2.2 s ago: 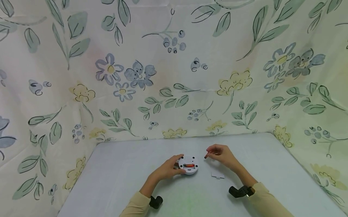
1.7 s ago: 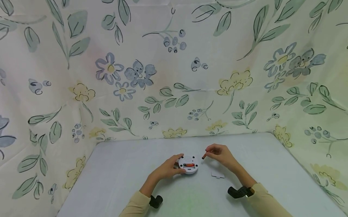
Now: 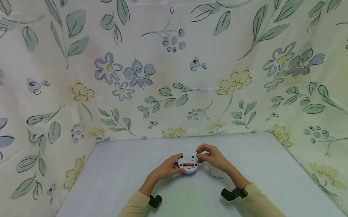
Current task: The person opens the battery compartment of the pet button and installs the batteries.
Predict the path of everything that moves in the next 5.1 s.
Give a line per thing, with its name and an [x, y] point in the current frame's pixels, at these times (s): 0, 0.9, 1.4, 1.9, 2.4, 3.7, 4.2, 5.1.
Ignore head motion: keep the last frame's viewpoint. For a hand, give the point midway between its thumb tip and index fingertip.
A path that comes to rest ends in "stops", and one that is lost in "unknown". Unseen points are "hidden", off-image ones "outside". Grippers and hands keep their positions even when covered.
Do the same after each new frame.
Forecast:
red and black battery: [198, 154] [191, 158] [187, 160] [186, 163] [185, 166] [188, 167] stops
right hand: [197, 155] [191, 159] [187, 161] [185, 163] [183, 167] [185, 174] [189, 169] [211, 165]

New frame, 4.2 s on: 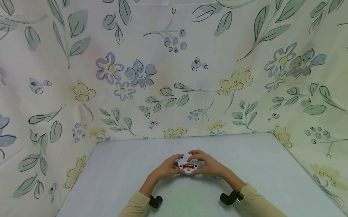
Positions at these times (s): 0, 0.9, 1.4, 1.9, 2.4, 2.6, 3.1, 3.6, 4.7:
white battery cover: [216, 174] [216, 174] [216, 174] [218, 172] [216, 169] [216, 168] [213, 165] [206, 162] [193, 161]
right hand: [190, 169] [211, 166] [216, 173] [218, 175] [216, 172] [216, 169] [212, 167] [206, 164] [193, 163]

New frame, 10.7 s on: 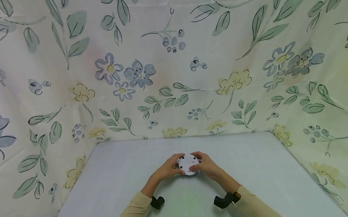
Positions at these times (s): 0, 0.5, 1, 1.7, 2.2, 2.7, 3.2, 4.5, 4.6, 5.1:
right hand: [189, 164] [190, 165] [190, 165] [190, 164] [190, 164] [190, 163] [191, 162] [189, 160] [189, 160] [190, 157]

